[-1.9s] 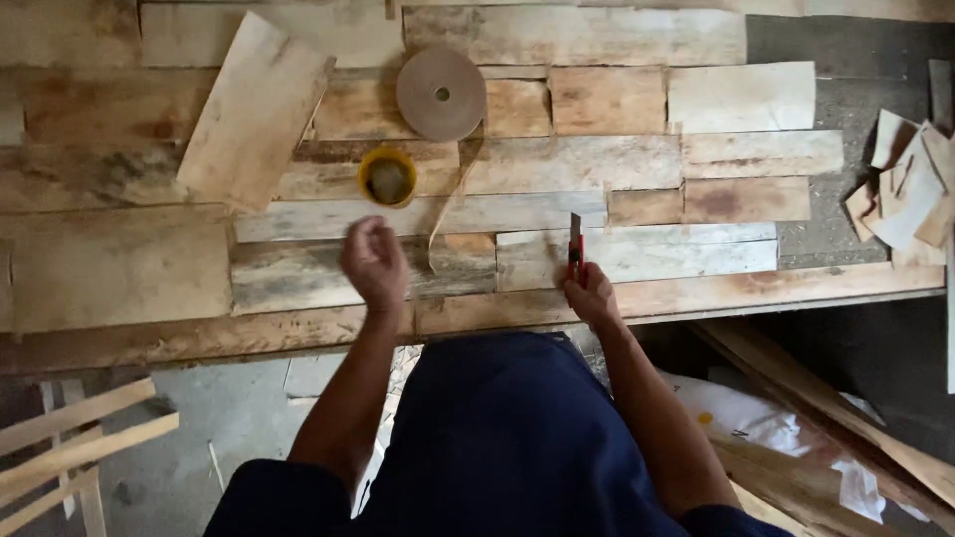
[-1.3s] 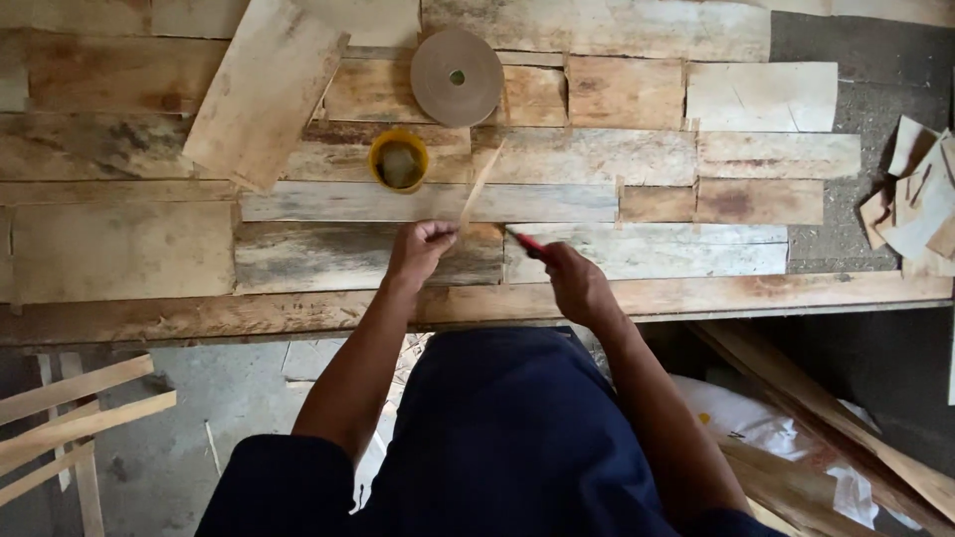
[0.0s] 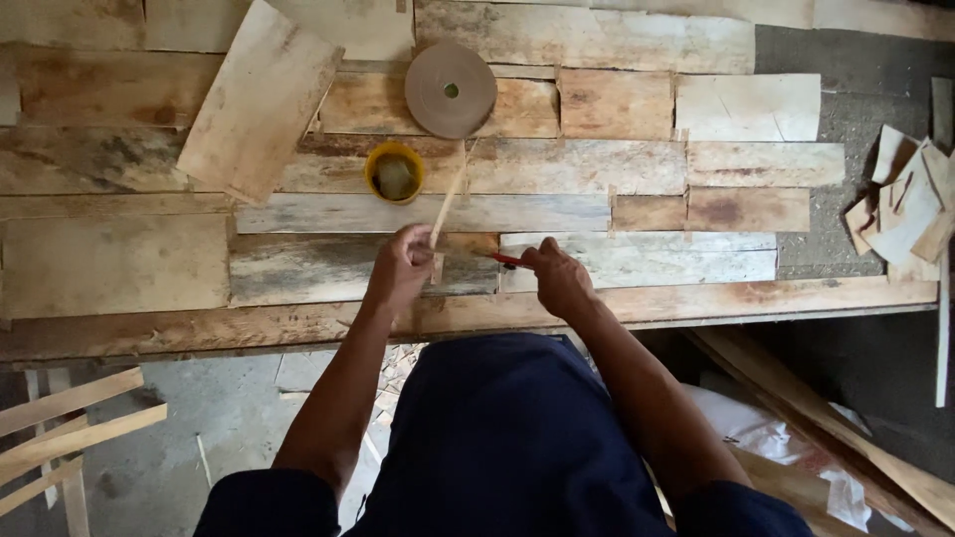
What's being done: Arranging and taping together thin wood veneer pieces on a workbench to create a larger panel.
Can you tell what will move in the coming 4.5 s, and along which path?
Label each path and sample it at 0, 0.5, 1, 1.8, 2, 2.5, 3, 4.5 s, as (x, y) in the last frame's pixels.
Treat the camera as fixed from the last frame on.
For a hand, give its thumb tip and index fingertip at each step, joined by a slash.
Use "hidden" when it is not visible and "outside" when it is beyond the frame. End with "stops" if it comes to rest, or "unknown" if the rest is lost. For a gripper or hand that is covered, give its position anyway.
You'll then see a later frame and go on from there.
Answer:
red utility knife: (507, 260) (482, 246) (452, 248) stops
strip of brown paper tape: (437, 264) (423, 252) (413, 230) (387, 175) (390, 169) (391, 174) (385, 170) (355, 194)
left hand: (439, 260)/(434, 226) (432, 246)/(425, 242) (407, 226)/(400, 219) (357, 183)/(331, 177) (385, 175)/(334, 179) (378, 168)/(338, 181) (383, 170)/(350, 184) (362, 193)/(336, 187)
right hand: (540, 270)/(526, 262) (482, 252)/(487, 243) (436, 232)/(432, 228) (394, 173)/(409, 149) (394, 170)/(405, 145) (398, 172)/(415, 148) (384, 171)/(399, 146) (411, 220)/(363, 184)

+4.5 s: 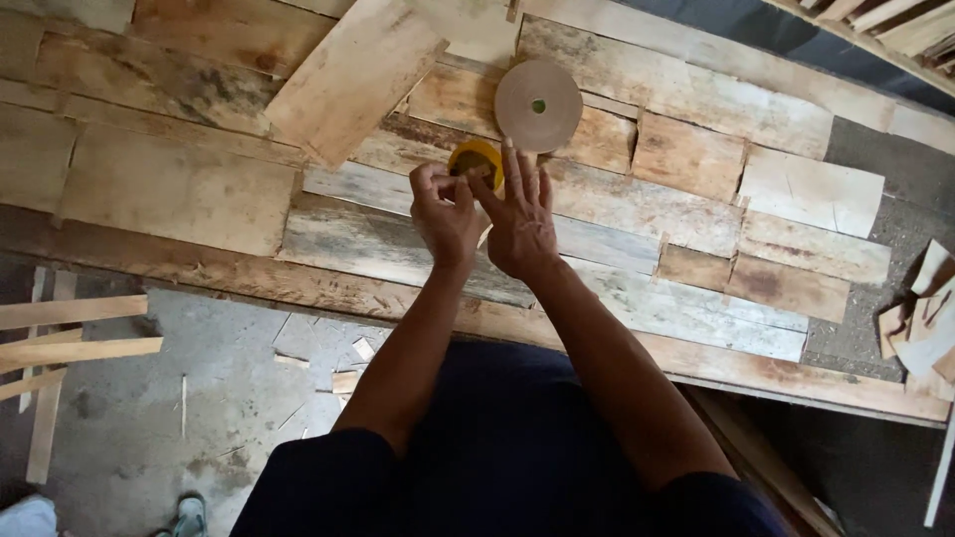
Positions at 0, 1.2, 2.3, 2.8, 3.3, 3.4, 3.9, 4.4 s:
red utility knife: (530, 255) (530, 255) (530, 255) (640, 303) (647, 296) (679, 291) (792, 140) (745, 120)
strip of brown paper tape: (461, 179) (466, 187) (653, 237) (671, 214) (657, 207) (655, 200) (668, 178) (668, 176)
left hand: (462, 179)/(441, 167) (452, 192)/(428, 185) (642, 235)/(631, 214) (665, 194)/(662, 190) (657, 162)/(661, 176) (658, 155)/(658, 170) (664, 148)/(662, 157) (663, 152)/(660, 164)
right hand: (500, 218)/(469, 171) (500, 225)/(487, 167) (695, 246)/(713, 230) (625, 327)/(629, 301) (650, 319)/(621, 298) (671, 313)/(649, 288) (772, 167)/(773, 165) (737, 139)/(731, 135)

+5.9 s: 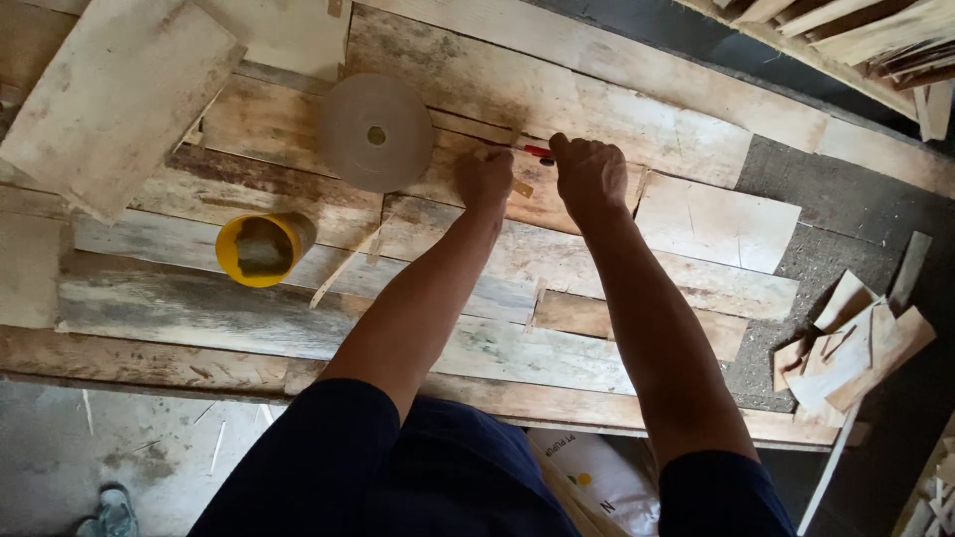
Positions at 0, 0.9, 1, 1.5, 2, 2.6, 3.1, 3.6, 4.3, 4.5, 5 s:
red utility knife: (543, 154) (546, 178) (546, 179) (542, 198) (535, 206) (526, 216) (516, 298) (508, 324) stops
strip of brown paper tape: (519, 188) (517, 195) (516, 193) hidden hidden hidden (496, 190) (500, 214) (539, 211) (545, 195) (517, 160)
left hand: (505, 155)/(504, 167) (505, 156)/(504, 162) (506, 157)/(505, 165) (502, 159)/(505, 165) (502, 157)/(505, 159) (500, 158)/(502, 160) (481, 144)/(489, 152) (449, 193)/(477, 191) (477, 212)/(464, 190) (508, 237)/(510, 195) (516, 235)/(518, 187)
right hand: (565, 162)/(559, 151) (560, 188)/(556, 182) (564, 200)/(555, 195) (539, 198)/(541, 203) (536, 210)/(534, 208) (524, 216)/(525, 222) (530, 300)/(532, 295) (533, 248)/(540, 238) (556, 212)/(572, 202) (565, 193)/(576, 175) (534, 153)/(533, 127)

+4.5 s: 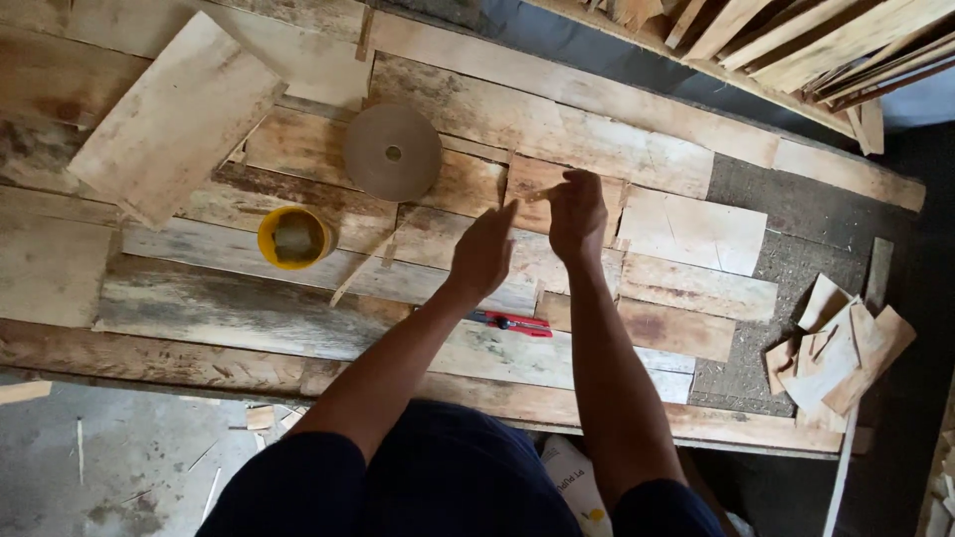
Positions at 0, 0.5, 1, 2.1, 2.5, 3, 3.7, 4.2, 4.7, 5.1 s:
strip of brown paper tape: (539, 195) (512, 171) stops
right hand: (555, 193)/(564, 176) (526, 163)/(524, 140) (516, 149)/(518, 135) (507, 151)/(502, 136) (511, 158)/(502, 134) (513, 163)/(507, 124) (522, 156)/(540, 130) (510, 154)/(544, 133) (514, 151)/(548, 136) (512, 156)/(540, 133)

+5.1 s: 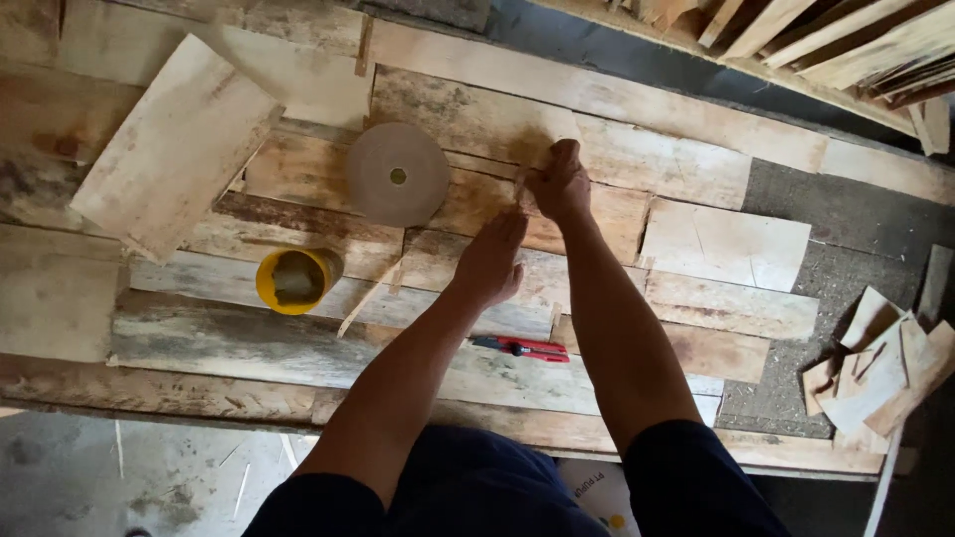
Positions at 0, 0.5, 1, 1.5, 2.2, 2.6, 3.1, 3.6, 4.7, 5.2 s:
strip of brown paper tape: (521, 186) (525, 189) (524, 191) (527, 190) (529, 191) (528, 186) (528, 193) (529, 187) (537, 186) (543, 183)
right hand: (526, 173)/(555, 148) (521, 182)/(542, 150) (525, 198)/(546, 153) (529, 188)/(548, 146) (528, 196)/(545, 146) (526, 195)/(557, 138) (518, 188)/(553, 137) (527, 164)/(565, 135) (540, 154)/(566, 128) (533, 153)/(571, 124)

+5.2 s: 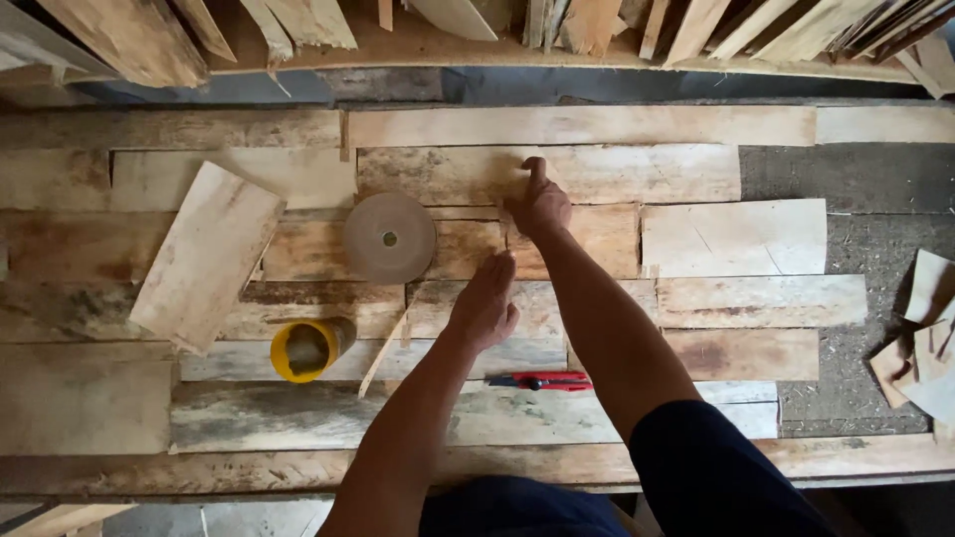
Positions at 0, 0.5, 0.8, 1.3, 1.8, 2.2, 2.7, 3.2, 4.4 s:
left hand: (510, 305)/(510, 257) (507, 304)/(508, 258) (505, 306)/(506, 258) (502, 306)/(504, 259) (500, 309)/(503, 260) (498, 283)/(497, 244) (499, 198)/(484, 163) (568, 187)/(557, 135) (593, 207)/(582, 162)
right hand: (501, 201)/(528, 168) (502, 208)/(521, 166) (501, 232)/(517, 167) (532, 248)/(534, 219) (526, 262)/(550, 234) (525, 270)/(546, 232) (526, 266)/(553, 228) (538, 250)/(563, 215) (546, 262)/(576, 226)

